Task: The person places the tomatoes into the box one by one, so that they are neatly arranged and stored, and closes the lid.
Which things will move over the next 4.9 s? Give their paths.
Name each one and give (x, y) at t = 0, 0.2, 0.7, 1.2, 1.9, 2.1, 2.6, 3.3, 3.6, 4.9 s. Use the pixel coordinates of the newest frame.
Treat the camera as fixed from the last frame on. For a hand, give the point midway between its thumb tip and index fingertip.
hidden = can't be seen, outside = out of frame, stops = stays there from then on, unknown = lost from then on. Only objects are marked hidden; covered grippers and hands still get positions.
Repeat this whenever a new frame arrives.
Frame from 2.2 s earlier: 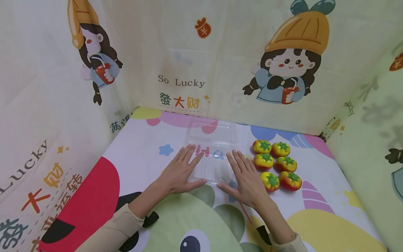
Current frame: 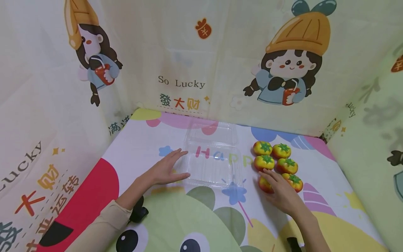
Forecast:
red and yellow tomato: (268, 184) (268, 183) (266, 180) (258, 171) (244, 163) (240, 161) (226, 156) (217, 155) (214, 154) (205, 153)
left hand: (187, 165) (187, 163) (188, 160) (188, 156) stops
right hand: (263, 187) (263, 186) (260, 183) (253, 176) (238, 168) (234, 165) (221, 160) (211, 157) (208, 156) (201, 152)

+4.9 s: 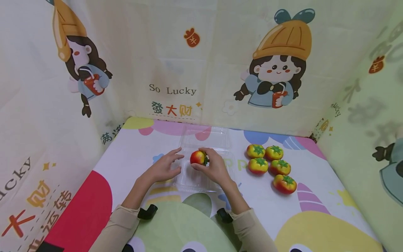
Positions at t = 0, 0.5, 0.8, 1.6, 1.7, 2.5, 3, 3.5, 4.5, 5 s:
red and yellow tomato: (199, 159) (195, 159) (193, 160) (190, 160) stops
right hand: (195, 158) (190, 159) (189, 159) (188, 159) (188, 159) (194, 164) (205, 168) (219, 169) (237, 167) (243, 165)

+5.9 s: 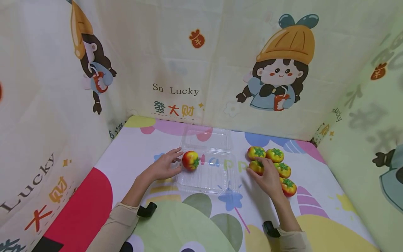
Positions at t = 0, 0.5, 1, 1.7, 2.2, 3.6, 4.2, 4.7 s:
red and yellow tomato: (257, 167) (258, 167) (260, 167) (256, 165) (252, 163) (230, 164) (221, 166) (214, 169)
right hand: (253, 165) (256, 166) (259, 168) (255, 166) (251, 164) (228, 167) (218, 168) (211, 169)

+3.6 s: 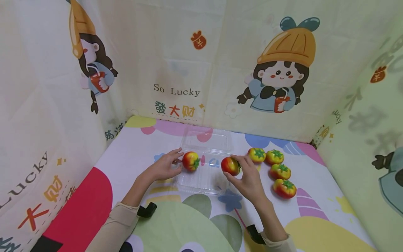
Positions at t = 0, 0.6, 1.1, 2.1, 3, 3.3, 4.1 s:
red and yellow tomato: (230, 166) (221, 168) (214, 170) (201, 174) (194, 176) (192, 176) (189, 176)
right hand: (228, 168) (218, 170) (211, 171) (198, 175) (190, 176) stops

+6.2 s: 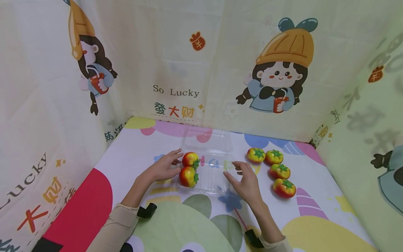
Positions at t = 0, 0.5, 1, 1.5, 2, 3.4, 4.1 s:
right hand: (229, 171) (236, 169) (243, 166) (248, 163) (250, 160) (253, 152) (253, 153)

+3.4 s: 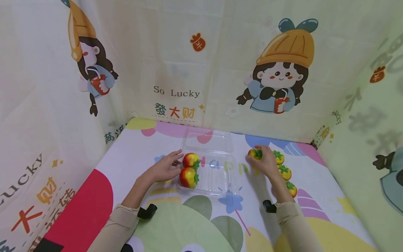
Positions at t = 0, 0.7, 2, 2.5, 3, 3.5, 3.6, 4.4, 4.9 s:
red and yellow tomato: (256, 155) (256, 155) (256, 156) (256, 155) (254, 156) (249, 156) (248, 156) (238, 154) (232, 155)
right hand: (253, 153) (253, 154) (255, 156) (256, 156) (253, 156) (248, 156) (247, 155) (236, 154) (229, 155)

